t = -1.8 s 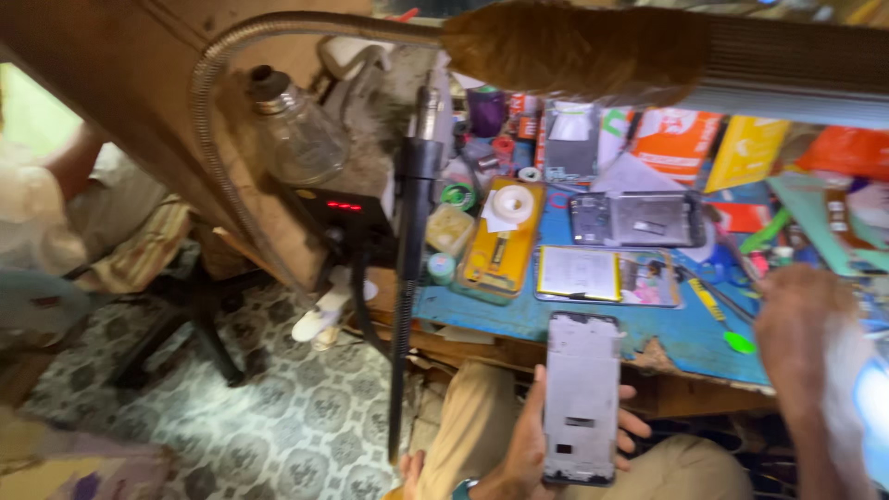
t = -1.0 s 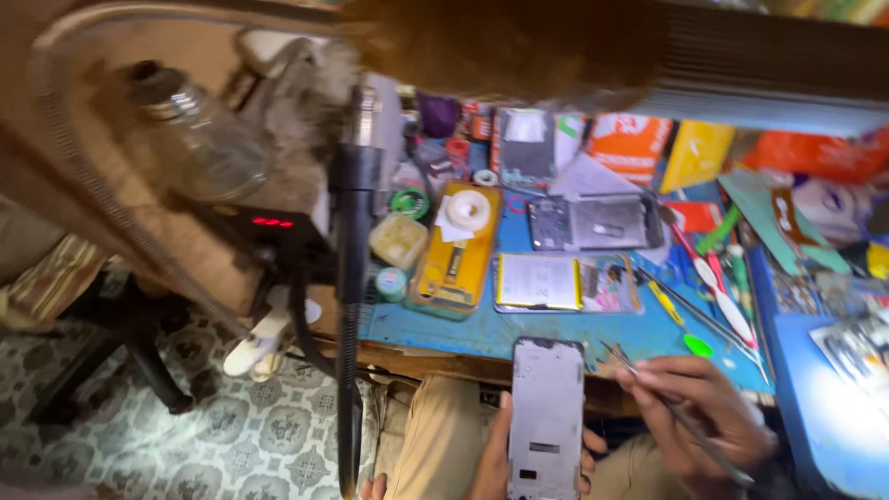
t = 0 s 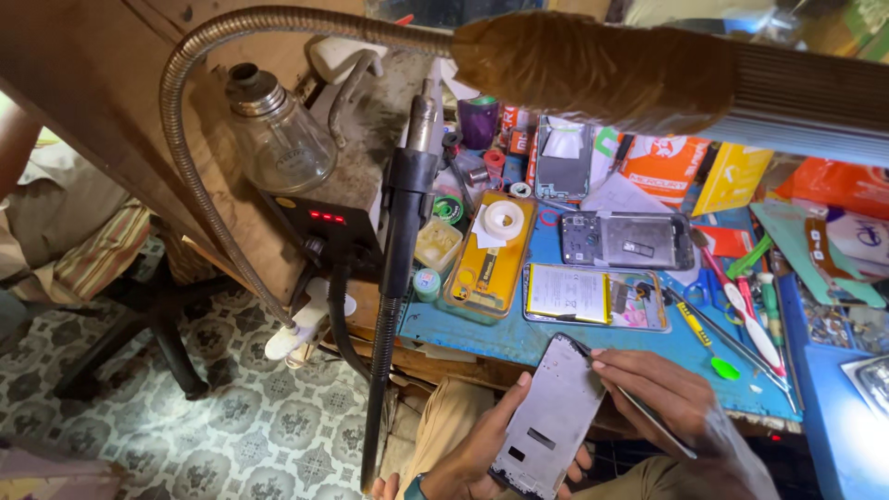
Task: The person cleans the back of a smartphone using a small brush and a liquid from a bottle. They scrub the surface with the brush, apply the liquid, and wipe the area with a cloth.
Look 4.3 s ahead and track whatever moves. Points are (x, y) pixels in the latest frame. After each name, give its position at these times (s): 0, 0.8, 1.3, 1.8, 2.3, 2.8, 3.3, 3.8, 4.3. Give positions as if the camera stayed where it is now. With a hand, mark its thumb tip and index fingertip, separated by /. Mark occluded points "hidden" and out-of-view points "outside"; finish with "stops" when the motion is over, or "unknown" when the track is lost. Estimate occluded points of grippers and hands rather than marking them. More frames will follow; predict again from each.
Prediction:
silver smartphone frame: (550, 418) (552, 418) (553, 419) (554, 418) (551, 421) (552, 418) (549, 416) (554, 420) (581, 430)
thin metal scraping tool: (647, 414) (656, 412) (654, 409) (660, 408) (650, 417) (650, 409) (650, 408) (697, 428) (624, 445)
left hand: (522, 374)/(586, 416) (524, 373)/(587, 416) (523, 374)/(587, 412) (524, 374)/(587, 416) (524, 374)/(586, 421) (520, 372)/(584, 419) (517, 371)/(579, 411) (520, 378)/(587, 420) (539, 408)/(600, 397)
right hand: (611, 382)/(600, 359) (614, 387)/(601, 362) (616, 385)/(601, 360) (615, 382)/(603, 359) (601, 402)/(594, 356) (606, 383)/(589, 350) (604, 387)/(584, 350) (641, 373)/(640, 347) (611, 391)/(615, 375)

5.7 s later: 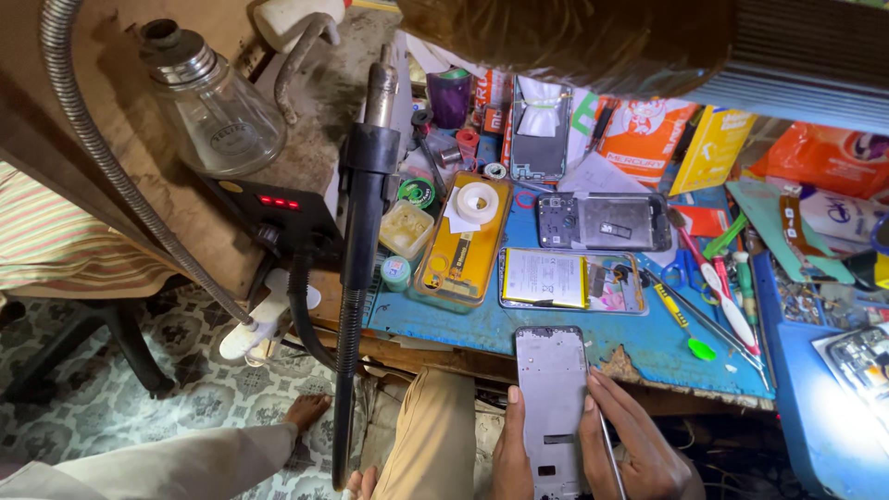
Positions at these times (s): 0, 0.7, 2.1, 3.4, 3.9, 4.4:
thin metal scraping tool: (608, 447) (599, 432) (595, 432) (643, 411) (647, 388) (719, 443)
left hand: (509, 399)/(533, 387) (513, 398)/(531, 386) (497, 397)/(515, 388) (496, 373)/(571, 395) stops
right hand: (586, 407)/(592, 386) (583, 389)/(588, 364) (583, 385)/(587, 359) (614, 383)/(602, 353) (595, 358)/(586, 330) (689, 397)/(686, 379)

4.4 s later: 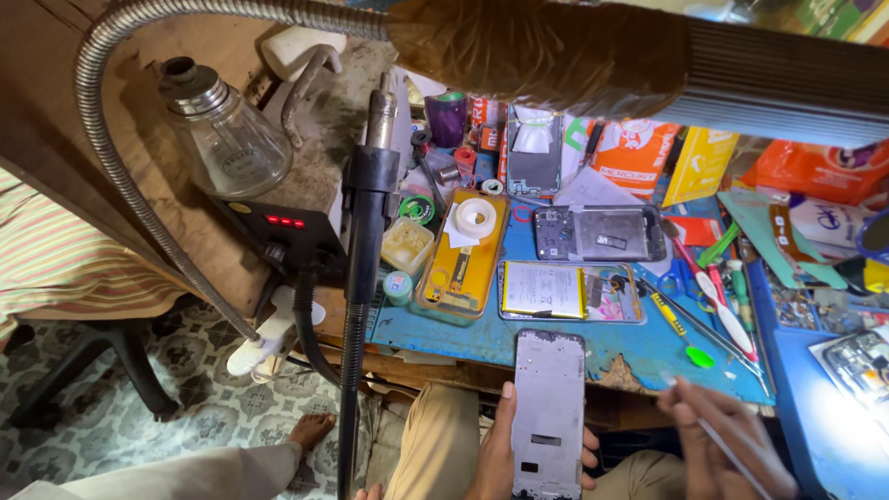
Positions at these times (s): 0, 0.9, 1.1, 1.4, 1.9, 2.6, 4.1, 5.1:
silver smartphone frame: (549, 415) (551, 415) (571, 399) (571, 354) (561, 320) (525, 317) (557, 323) (559, 327)
thin metal scraping tool: (722, 444) (590, 463) (620, 447) (632, 425) (655, 394) (604, 337) (622, 418) (599, 370)
black phone housing: (599, 233) (599, 233) (599, 233) (599, 233) (599, 233) (599, 233) (592, 218) (592, 217)
phone cover with yellow-edged battery: (571, 292) (571, 292) (571, 292) (571, 292) (571, 292) (571, 292) (611, 278) (613, 277)
left hand: (502, 386)/(576, 399) (508, 392)/(561, 384) (528, 381)/(579, 376) (527, 333)/(595, 337) (520, 295)/(594, 304) (465, 291)/(545, 276) (566, 281)/(543, 233) (571, 285)/(557, 242)
right hand: (691, 400)/(687, 383) (584, 438)/(586, 418) (608, 412)/(617, 386) (618, 374)/(630, 351) (634, 354)/(651, 325) (577, 321)/(587, 299) (602, 372)/(606, 355) (593, 337)/(593, 309)

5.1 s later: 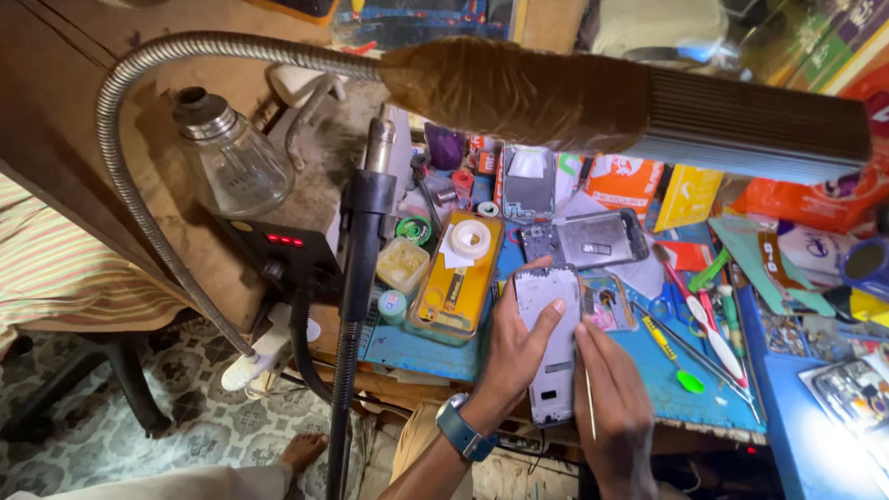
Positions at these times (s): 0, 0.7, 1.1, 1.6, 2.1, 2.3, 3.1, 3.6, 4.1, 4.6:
silver smartphone frame: (550, 346) (550, 347) (546, 340) (555, 346) (554, 321) (540, 317) (530, 350) (534, 344) (536, 356) (536, 380)
thin metal scraping tool: (589, 389) (583, 386) (583, 358) (595, 443) (685, 469) (624, 436) (602, 453) (619, 451) (626, 446) (639, 460)
left hand: (561, 304)/(547, 262) (558, 300)/(543, 258) (559, 306)/(546, 263) (559, 300)/(549, 265) (536, 293)/(518, 252) (523, 316)/(476, 265) (532, 347)/(514, 303) (541, 352)/(518, 303) (539, 357)/(519, 304) (538, 387)/(514, 332)
right hand: (583, 356)/(582, 329) (581, 341)/(578, 306) (579, 338)/(576, 307) (591, 394)/(591, 374) (653, 423)/(662, 409) (611, 396)/(616, 376) (600, 404)/(602, 387) (610, 410)/(618, 392) (617, 409)/(629, 386) (625, 427)/(636, 400)

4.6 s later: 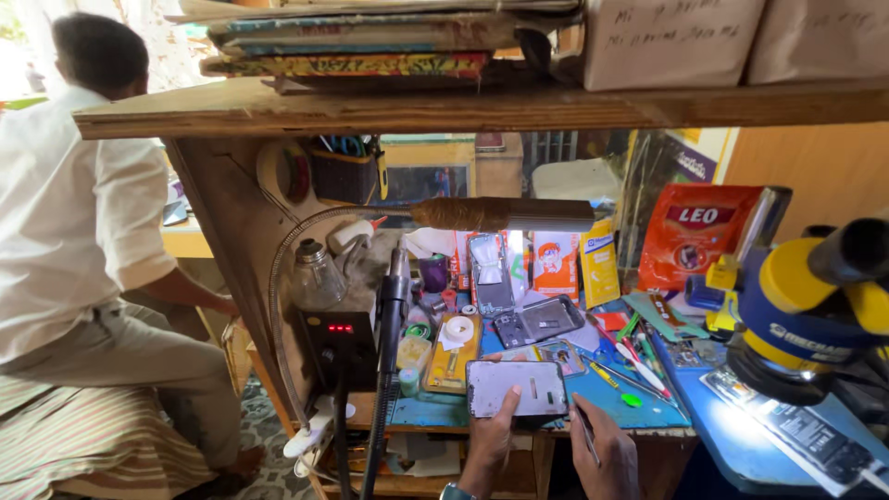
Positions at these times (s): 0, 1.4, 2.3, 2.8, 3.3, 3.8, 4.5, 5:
silver smartphone frame: (517, 389) (507, 414) (508, 393) (521, 408) (520, 412) (516, 412) (519, 416) (543, 429)
thin metal scraping tool: (586, 435) (573, 452) (581, 430) (595, 459) (583, 451) (573, 434) (593, 437) (635, 439)
left hand: (519, 391)/(501, 361) (511, 421)/(487, 389) (509, 400)/(484, 373) (523, 412)/(501, 385) (522, 416)/(501, 389) (522, 419)/(501, 392) (521, 418)/(500, 392) (553, 442)/(508, 413)
right hand: (574, 413)/(578, 396) (565, 428)/(565, 411) (568, 401)/(566, 388) (581, 428)/(579, 415) (572, 425)/(571, 408) (569, 417)/(566, 398) (578, 409)/(578, 395) (615, 410)/(597, 399)

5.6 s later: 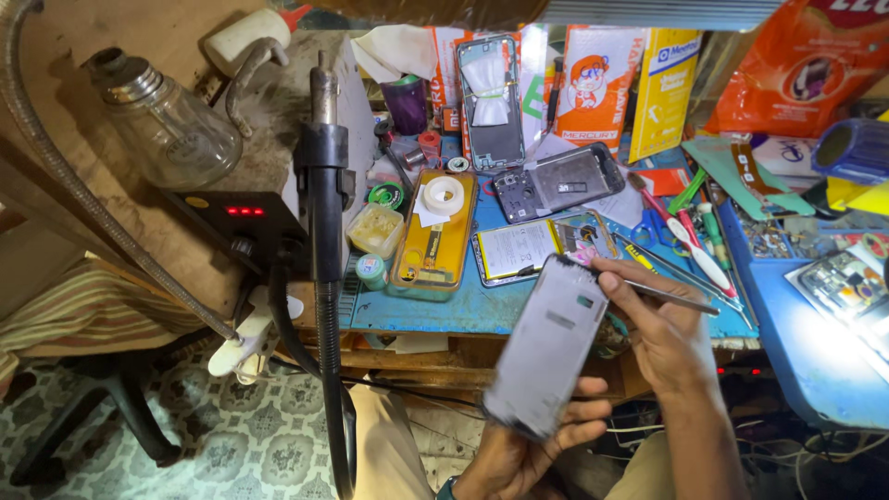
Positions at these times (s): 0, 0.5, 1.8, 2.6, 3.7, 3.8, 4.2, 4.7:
thin metal scraping tool: (664, 296) (651, 401) (605, 392) (593, 402) (588, 404) (590, 403) (574, 392) (638, 361)
left hand: (536, 373)/(585, 354) (516, 351)/(584, 345) (498, 343)/(529, 333) (493, 355)/(528, 348) (495, 354)/(527, 348) (494, 355)/(530, 349) (496, 357)/(528, 349) (496, 350)/(559, 348)
right hand: (603, 286)/(598, 265) (616, 347)/(619, 329) (582, 344)/(584, 324) (575, 356)/(575, 334) (571, 362)/(572, 335) (573, 360)/(575, 333) (569, 340)/(569, 312) (615, 322)/(622, 304)

